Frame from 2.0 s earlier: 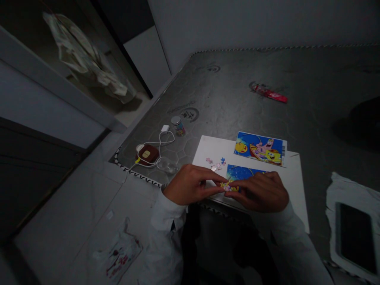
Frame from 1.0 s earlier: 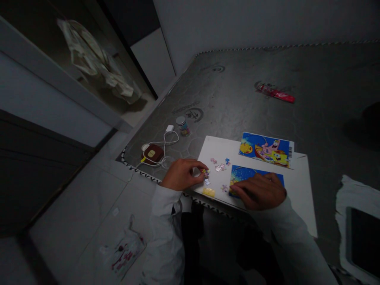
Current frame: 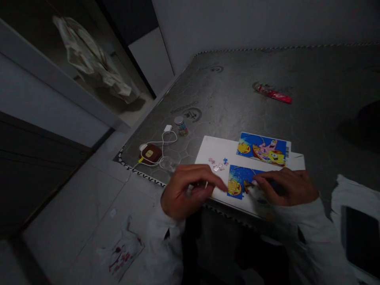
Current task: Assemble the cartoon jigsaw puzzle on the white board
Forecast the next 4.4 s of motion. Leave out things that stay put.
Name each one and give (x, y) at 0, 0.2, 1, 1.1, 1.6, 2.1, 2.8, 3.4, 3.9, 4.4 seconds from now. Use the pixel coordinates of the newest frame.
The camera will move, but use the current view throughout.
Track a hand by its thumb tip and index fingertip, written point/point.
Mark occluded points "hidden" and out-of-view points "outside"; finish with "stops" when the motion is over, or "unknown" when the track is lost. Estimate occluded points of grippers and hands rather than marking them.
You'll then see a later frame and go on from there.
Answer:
pink jigsaw piece: (213, 162) (213, 162) (213, 162) (213, 162) (213, 162) (213, 162) (213, 162) (213, 162) (210, 161) (231, 167)
right hand: (256, 175)/(255, 178) (274, 172)/(268, 176) (271, 173)/(264, 177) (271, 173)/(265, 177) (272, 173)/(266, 176) (277, 172)/(269, 175) (282, 169)/(275, 174) (282, 169)/(274, 172) (280, 169)/(272, 173) (274, 171)/(269, 175)

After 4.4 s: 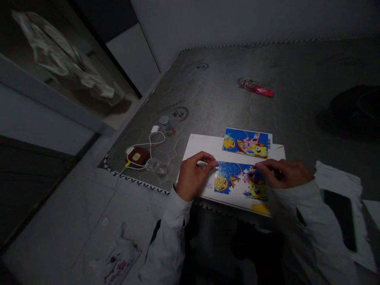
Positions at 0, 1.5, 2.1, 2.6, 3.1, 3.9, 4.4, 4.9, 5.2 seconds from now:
pink jigsaw piece: (216, 164) (239, 174) (240, 175) (243, 174) stops
left hand: (217, 163)/(215, 163) (239, 177)/(241, 174) (235, 174)/(242, 175) (238, 174)/(243, 177) (237, 173)/(241, 174) (240, 181)/(240, 176) (241, 183)/(241, 177) (240, 175)/(246, 174) (246, 177)/(240, 176)
right hand: (257, 164)/(254, 168) (246, 170)/(245, 172) (243, 176)/(244, 178) (246, 176)/(247, 173) (245, 176)/(246, 173) (244, 177)/(245, 174) (245, 176)/(246, 173) (244, 176)/(244, 173) (244, 172)/(242, 173)

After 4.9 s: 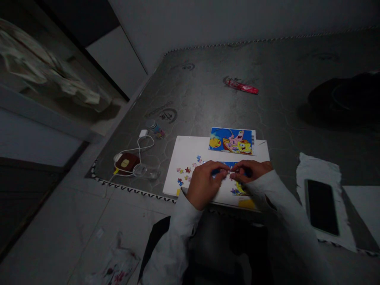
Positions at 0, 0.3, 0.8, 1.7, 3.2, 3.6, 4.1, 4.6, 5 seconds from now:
left hand: (225, 173)/(231, 172) (231, 174)/(226, 175) (224, 179)/(224, 172) (223, 179)/(224, 172) (224, 177)/(227, 175) (217, 174)/(219, 172) (218, 172)/(222, 170) (223, 171)/(223, 170) (229, 174)/(230, 169)

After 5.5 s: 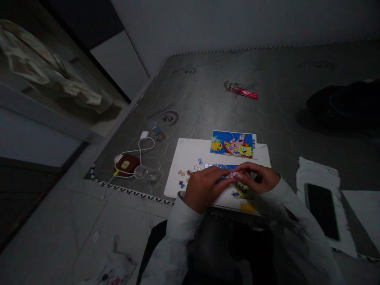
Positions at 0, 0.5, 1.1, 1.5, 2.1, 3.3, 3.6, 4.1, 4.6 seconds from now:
pink jigsaw piece: (234, 175) (233, 176) (234, 178) (237, 182) (232, 173) (238, 170) (238, 170) (232, 172) (237, 176)
left hand: (235, 179)/(231, 173) (234, 178)/(231, 175) (230, 179)/(235, 177) (232, 182)/(235, 180) (229, 179)/(229, 174) (220, 180)/(217, 182) (221, 180)/(219, 181) (225, 176)/(226, 175) (229, 185)/(226, 178)
right hand: (235, 175)/(232, 174) (232, 176)/(229, 171) (232, 178)/(233, 176) (230, 183)/(236, 179) (231, 172)/(232, 171) (235, 169)/(238, 168) (234, 168)/(238, 168) (230, 171)/(236, 170) (239, 168)/(239, 168)

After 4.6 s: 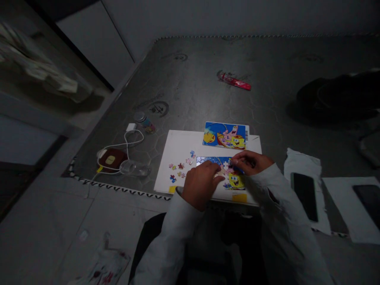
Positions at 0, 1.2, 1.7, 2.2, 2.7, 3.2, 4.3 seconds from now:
orange-brown jigsaw piece: (180, 166) hidden (169, 178) (175, 178) (199, 173) (212, 174) (214, 176)
left hand: (221, 178)/(219, 171) (172, 161)/(173, 162) (173, 184)/(170, 176) (176, 185)/(175, 182) (197, 175)/(199, 173) (208, 172)/(213, 168) (212, 183)/(213, 180)

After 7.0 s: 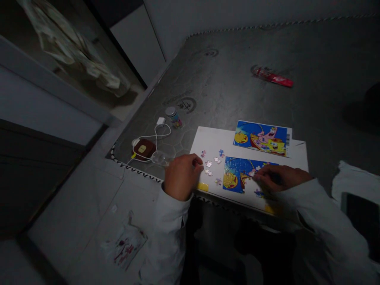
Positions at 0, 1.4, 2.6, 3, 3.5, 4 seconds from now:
pink and red jigsaw piece: (202, 167) (244, 181) (245, 185) (243, 184) (249, 185) (249, 185)
left hand: (199, 167)/(202, 165) (241, 180)/(244, 178) (237, 182)/(241, 181) (238, 182)/(242, 180) (247, 194)/(247, 187) (247, 194)/(248, 186)
right hand: (256, 174)/(259, 178) (252, 187)/(252, 190) (246, 189)/(256, 193) (256, 188)/(261, 189) (256, 191)/(259, 188) (253, 189)/(258, 188)

